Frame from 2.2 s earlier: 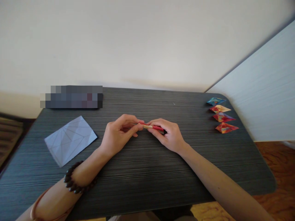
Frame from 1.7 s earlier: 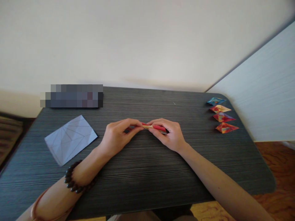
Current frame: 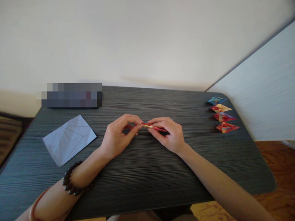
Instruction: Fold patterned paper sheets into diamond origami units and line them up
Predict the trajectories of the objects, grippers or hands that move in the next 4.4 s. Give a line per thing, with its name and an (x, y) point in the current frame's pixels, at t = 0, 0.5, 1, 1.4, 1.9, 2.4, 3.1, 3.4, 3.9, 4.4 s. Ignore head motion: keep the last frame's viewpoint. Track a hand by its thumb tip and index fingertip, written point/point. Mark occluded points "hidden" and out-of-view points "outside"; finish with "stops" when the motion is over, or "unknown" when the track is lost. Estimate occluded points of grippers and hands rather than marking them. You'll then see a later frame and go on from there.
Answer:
red and cream patterned origami paper: (151, 127) (150, 128) (154, 125) (154, 125) (154, 124) (145, 119) (145, 119) (145, 121) stops
left hand: (140, 128)/(141, 125) (143, 132)/(141, 125) (143, 127)/(140, 124) (141, 129)/(141, 126) (137, 132)/(142, 129) (131, 121)/(132, 119) (132, 117)/(128, 110) (131, 117)/(128, 112) (137, 121)/(136, 114) (136, 120)/(136, 111)
right hand: (150, 130)/(150, 130) (150, 130)/(152, 130) (152, 128)/(155, 124) (152, 127)/(154, 120) (153, 128)/(153, 115) (157, 123)/(156, 117) (159, 121)/(155, 119) stops

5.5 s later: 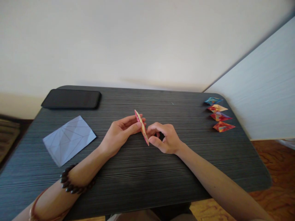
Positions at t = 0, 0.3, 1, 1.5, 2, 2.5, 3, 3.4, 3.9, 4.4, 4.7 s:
red and cream patterned origami paper: (142, 128) (144, 130) (144, 131) (147, 130) (142, 130) (143, 134) (144, 133) (142, 134) (144, 135) (144, 132) (143, 133)
left hand: (141, 123)/(143, 116) (144, 126)/(146, 118) (145, 128)/(146, 119) (143, 130)/(144, 118) (137, 130)/(132, 133) (139, 131)/(132, 138) (140, 132)/(135, 137) (136, 133)/(133, 139) (138, 135)/(135, 140) (141, 130)/(145, 122) (142, 130)/(145, 124)
right hand: (147, 140)/(147, 136) (146, 136)/(148, 137) (148, 135)/(149, 139) (149, 131)/(153, 136) (147, 132)/(149, 138) (149, 131)/(151, 135) (149, 131)/(152, 137) (148, 133)/(152, 138) (148, 134)/(150, 137) stops

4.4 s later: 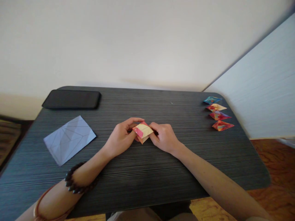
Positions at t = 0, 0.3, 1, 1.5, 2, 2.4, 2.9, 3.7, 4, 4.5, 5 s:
red and cream patterned origami paper: (143, 131) (143, 132) (144, 131) (145, 131) (143, 128) (145, 128) (144, 130) (146, 130) (147, 128) stops
right hand: (148, 131)/(149, 134) (147, 131)/(150, 135) (149, 131)/(150, 134) (147, 130)/(151, 133) (148, 134)/(151, 135) (149, 128)/(156, 135) (148, 128)/(153, 134) (150, 127)/(154, 134) (152, 125)/(157, 133) stops

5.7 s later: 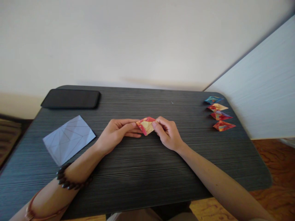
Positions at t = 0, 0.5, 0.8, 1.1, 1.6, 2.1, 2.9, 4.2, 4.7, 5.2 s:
red and cream patterned origami paper: (147, 126) (146, 128) (144, 131) (144, 131) (141, 129) (141, 129) (142, 129) (143, 131) (145, 133) (145, 130)
left hand: (139, 124)/(144, 122) (141, 123)/(143, 124) (144, 129)/(146, 123) (143, 129)/(145, 124) (145, 132)/(146, 129) (147, 135)/(145, 132) (146, 133)/(146, 131) (148, 135)/(147, 133) (144, 131)/(144, 138) (143, 126)/(144, 125)
right hand: (153, 124)/(157, 132) (152, 126)/(157, 133) (148, 130)/(152, 136) (148, 130)/(152, 137) (148, 129)/(151, 135) (148, 129)/(148, 124) (148, 129)/(147, 128) (148, 128)/(148, 127) stops

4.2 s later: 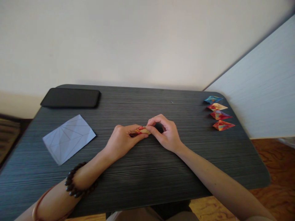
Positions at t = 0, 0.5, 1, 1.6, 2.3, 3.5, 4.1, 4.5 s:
left hand: (148, 135)/(147, 133) (144, 130)/(145, 138) (144, 126)/(144, 124) (144, 127)/(145, 124) (144, 127)/(145, 124) (143, 130)/(144, 124) (140, 134)/(143, 131) (138, 131)/(144, 128)
right hand: (148, 128)/(148, 127) (146, 128)/(148, 125) (148, 127)/(148, 125) (148, 125)/(149, 126) (148, 126)/(147, 128) (147, 128)/(145, 127) (148, 129)/(145, 125) (147, 134)/(144, 129)

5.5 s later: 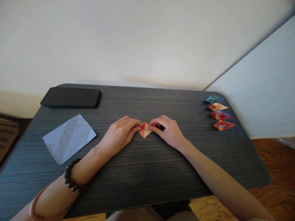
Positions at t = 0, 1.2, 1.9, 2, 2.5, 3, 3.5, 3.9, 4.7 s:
left hand: (139, 128)/(142, 127) (141, 128)/(142, 126) (141, 127)/(142, 125) (141, 127)/(142, 125) (139, 135)/(143, 127) (140, 135)/(143, 125) (137, 129)/(143, 125) (141, 131)/(144, 127) (140, 133)/(141, 132)

